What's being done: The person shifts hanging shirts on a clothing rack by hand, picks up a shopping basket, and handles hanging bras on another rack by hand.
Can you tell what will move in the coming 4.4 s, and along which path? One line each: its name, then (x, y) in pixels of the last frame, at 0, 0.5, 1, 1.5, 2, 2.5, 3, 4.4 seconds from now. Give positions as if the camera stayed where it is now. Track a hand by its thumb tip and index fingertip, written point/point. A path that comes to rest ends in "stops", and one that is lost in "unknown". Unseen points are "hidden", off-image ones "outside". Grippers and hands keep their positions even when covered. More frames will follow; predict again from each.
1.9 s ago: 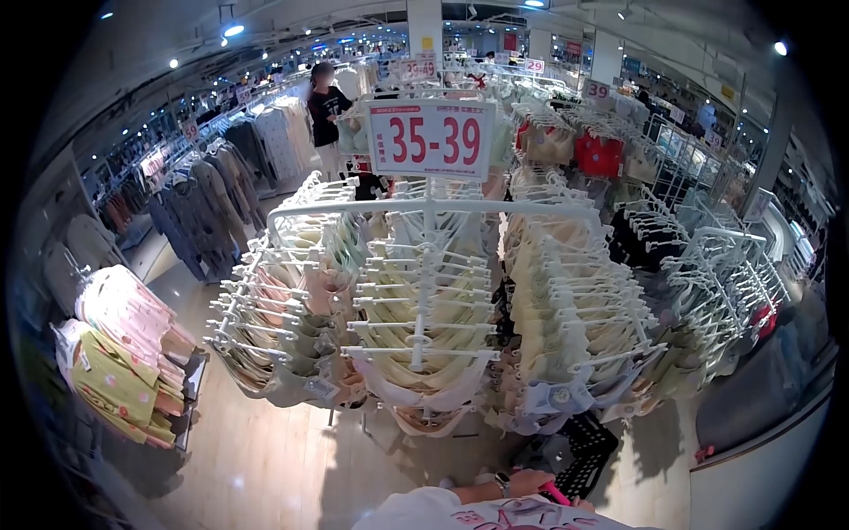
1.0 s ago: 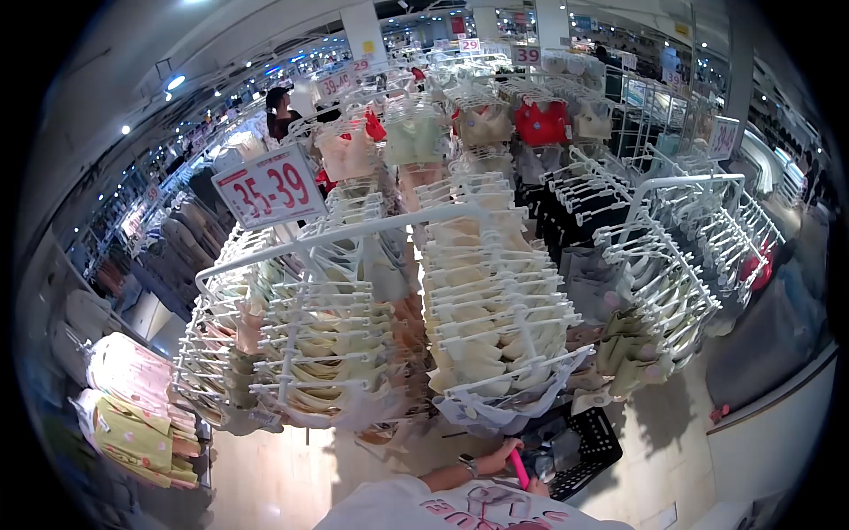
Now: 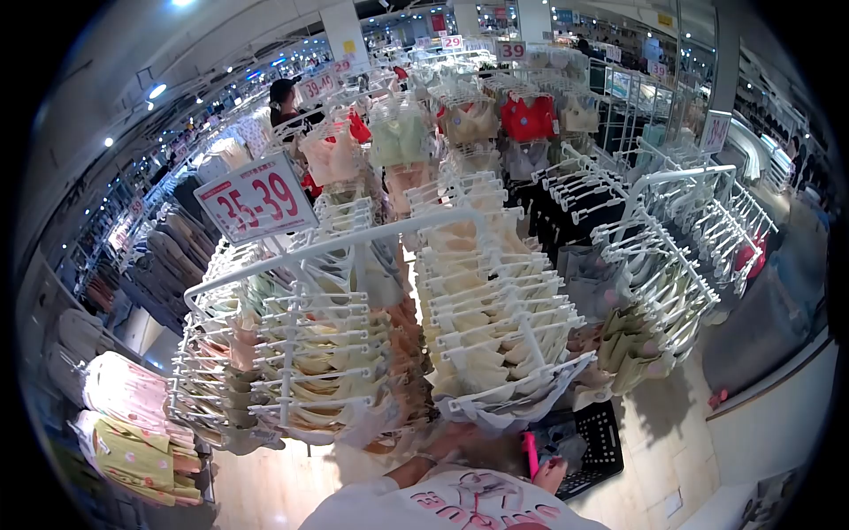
right hand: (547, 463)/(552, 460) (527, 424)/(526, 418) (523, 422)/(518, 423) (522, 422)/(521, 424) (527, 424)/(521, 424) (536, 420)/(530, 425) (528, 425)/(524, 430) (522, 425)/(519, 434)

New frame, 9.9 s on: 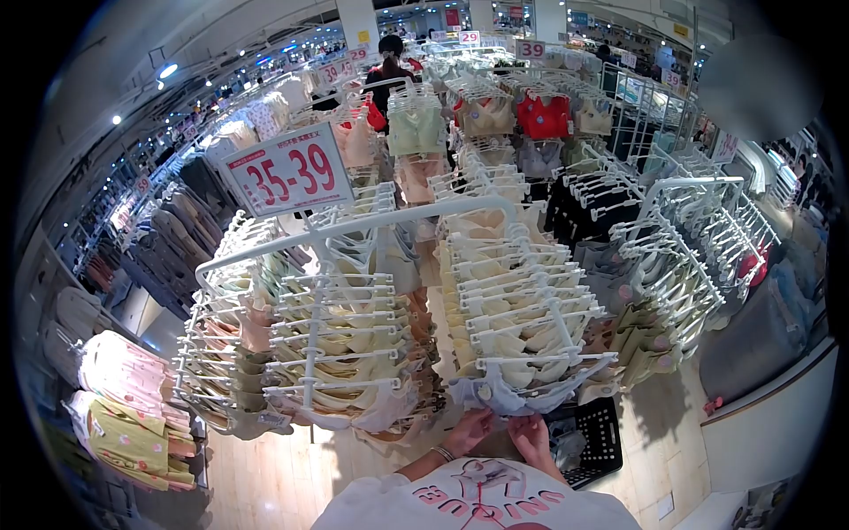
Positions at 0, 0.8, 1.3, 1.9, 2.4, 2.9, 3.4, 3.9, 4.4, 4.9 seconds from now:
right hand: (536, 414)/(536, 427) (535, 415)/(536, 426) (527, 418)/(529, 416) (526, 416)/(526, 415) (526, 416)/(526, 416) (527, 417)/(527, 418) (542, 413)/(539, 420) (554, 409)/(550, 408) (544, 412)/(543, 418) (535, 418)/(536, 423)

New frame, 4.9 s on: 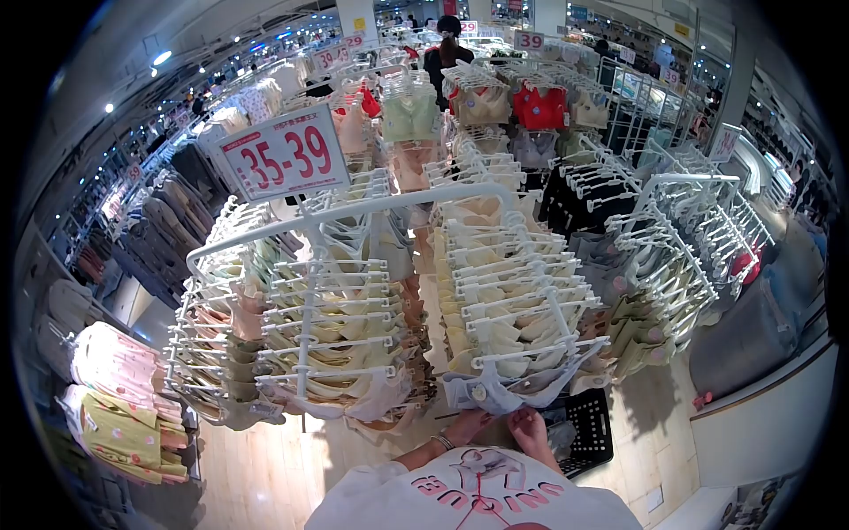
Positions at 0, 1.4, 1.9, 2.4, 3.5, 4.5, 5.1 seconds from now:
left hand: (490, 406)/(493, 402) (471, 400)/(474, 399) (464, 396)/(466, 398) (471, 400)/(473, 399) (485, 408)/(489, 408) (488, 410)/(492, 408) (473, 403)/(474, 408)
right hand: (529, 408)/(529, 413) (546, 400)/(542, 400) (550, 399)/(547, 398) (540, 403)/(537, 404) (518, 408)/(519, 404) (531, 402)/(530, 406) (561, 398)/(557, 398)

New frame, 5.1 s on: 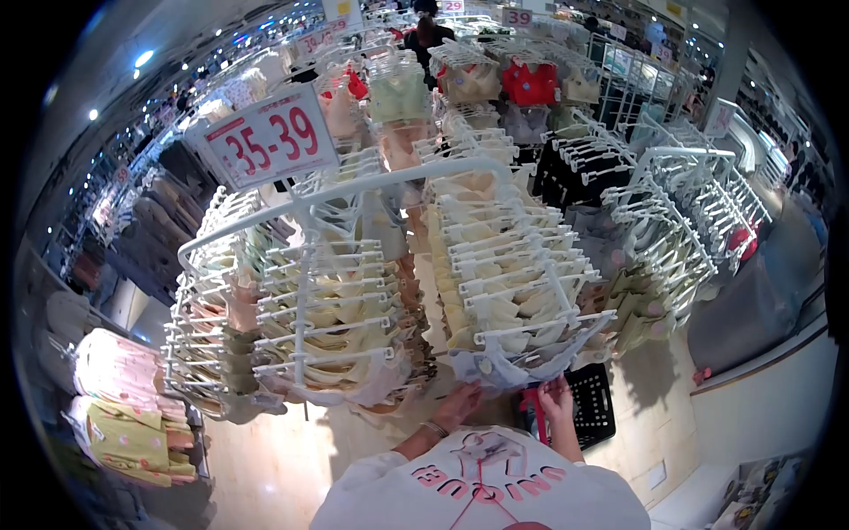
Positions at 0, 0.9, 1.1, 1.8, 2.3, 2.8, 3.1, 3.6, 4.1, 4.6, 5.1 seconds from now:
right hand: (563, 374)/(559, 374) (560, 375)/(556, 378) (561, 373)/(556, 374) (562, 375)/(555, 373) (558, 374)/(553, 369) (554, 375)/(553, 377) (558, 372)/(556, 371) (555, 374)/(553, 370) (541, 377)/(537, 382) (535, 381)/(533, 385) (506, 385)/(505, 378)

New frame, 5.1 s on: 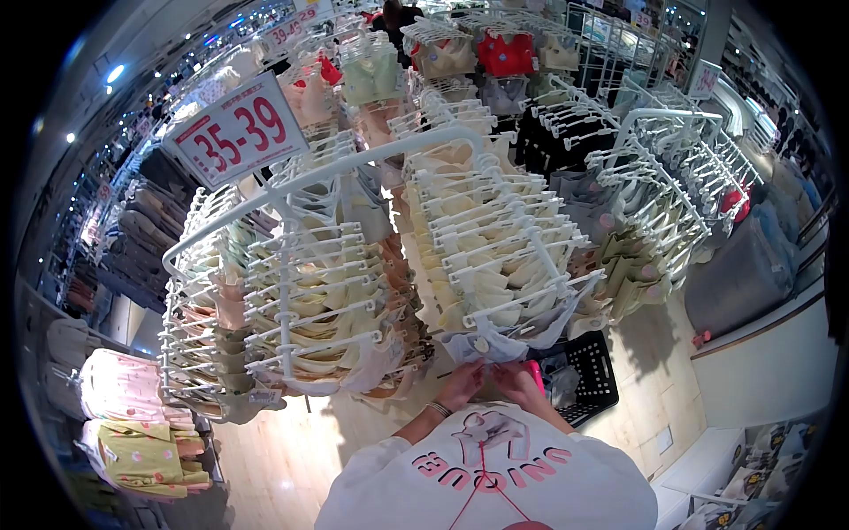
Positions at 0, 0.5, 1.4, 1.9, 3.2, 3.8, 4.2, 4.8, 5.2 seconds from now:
left hand: (478, 361)/(478, 364) (473, 361)/(473, 363) (461, 353)/(463, 359) (461, 351)/(463, 357) (496, 357)/(498, 356) (501, 358)/(500, 355) (497, 356)/(495, 358) (506, 354)/(508, 351) (513, 352)/(514, 351)
right hand: (501, 360)/(500, 352) (502, 360)/(502, 352) (513, 354)/(512, 348) (520, 348)/(521, 347) (514, 354)/(513, 352) (521, 355)/(521, 353) stops

